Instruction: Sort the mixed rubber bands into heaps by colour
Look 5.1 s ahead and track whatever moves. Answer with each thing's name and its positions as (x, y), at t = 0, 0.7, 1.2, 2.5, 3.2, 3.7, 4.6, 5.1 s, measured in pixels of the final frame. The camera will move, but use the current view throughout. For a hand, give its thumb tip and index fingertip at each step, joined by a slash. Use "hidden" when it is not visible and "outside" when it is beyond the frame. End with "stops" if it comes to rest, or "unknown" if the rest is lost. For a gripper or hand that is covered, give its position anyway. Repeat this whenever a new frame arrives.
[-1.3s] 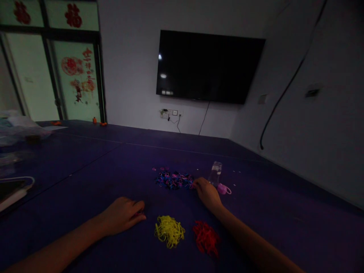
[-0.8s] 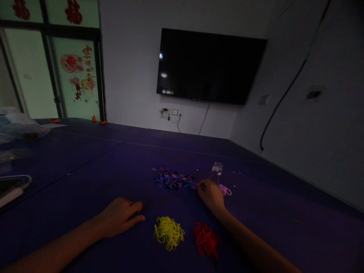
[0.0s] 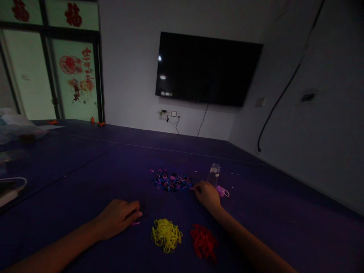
small bunch of pink rubber bands: (193, 189) (195, 186) (193, 188) hidden (192, 191) (192, 192) (193, 189) (140, 213)
left hand: (143, 213)/(136, 218) (142, 214)/(135, 219) (142, 212)/(136, 218) (142, 213)/(134, 220) (142, 213)/(132, 223) (142, 213)/(132, 222) (143, 212)/(133, 222) (135, 190)/(128, 206)
right hand: (195, 188)/(195, 190) (196, 186)/(193, 189) (194, 189)/(189, 190) (195, 185)/(192, 188) (191, 192)/(188, 193) (193, 191)/(191, 194) (193, 188)/(192, 192) (141, 214)/(140, 216)

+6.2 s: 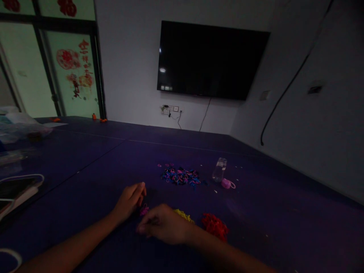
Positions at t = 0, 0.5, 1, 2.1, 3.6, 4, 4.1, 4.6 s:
left hand: (144, 182)/(145, 196) (144, 184)/(145, 198) (144, 184)/(146, 195) (147, 186)/(150, 197) stops
right hand: (141, 230)/(134, 232) (138, 225)/(128, 229) (202, 179)/(197, 179) (195, 181)/(193, 182) (188, 179)/(187, 180) stops

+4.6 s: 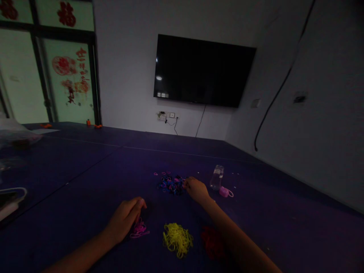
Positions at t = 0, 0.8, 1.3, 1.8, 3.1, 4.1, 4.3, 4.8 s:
small bunch of pink rubber bands: (185, 182) (184, 178) (184, 178) hidden (186, 180) (180, 181) (180, 182) (147, 210)
right hand: (186, 187)/(185, 187) (184, 179)/(184, 184) (182, 178)/(183, 183) unknown

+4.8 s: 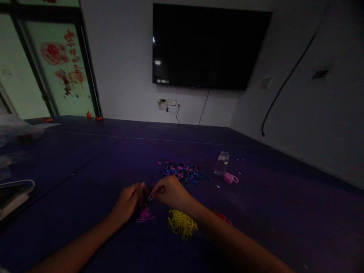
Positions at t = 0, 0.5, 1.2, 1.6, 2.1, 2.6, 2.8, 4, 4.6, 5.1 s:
small bunch of pink rubber bands: (151, 197) (147, 208) hidden hidden hidden hidden hidden hidden hidden hidden
left hand: (145, 184)/(147, 196) (146, 184)/(147, 199) (148, 189)/(142, 210) (141, 185)/(142, 203) (142, 187)/(143, 203) stops
right hand: (158, 195)/(151, 196) (149, 207)/(145, 206) (187, 189)/(184, 185) (191, 174)/(189, 175) (183, 177)/(181, 176) (182, 175)/(182, 176) (183, 176)/(181, 177) (189, 172)/(187, 173) (189, 177)/(187, 178) (190, 176)/(187, 175)

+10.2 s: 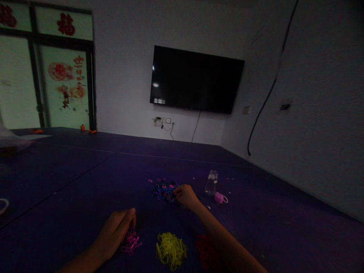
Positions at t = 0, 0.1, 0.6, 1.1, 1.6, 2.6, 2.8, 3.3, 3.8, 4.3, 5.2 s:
small bunch of pink rubber bands: (175, 193) (175, 192) (180, 186) (178, 191) hidden hidden hidden (178, 186) (183, 189) (180, 189) (180, 188)
right hand: (179, 199)/(173, 198) (179, 197)/(172, 195) (184, 191)/(175, 186) (180, 199)/(175, 194) (181, 195)/(175, 197) (179, 196)/(173, 199) unknown

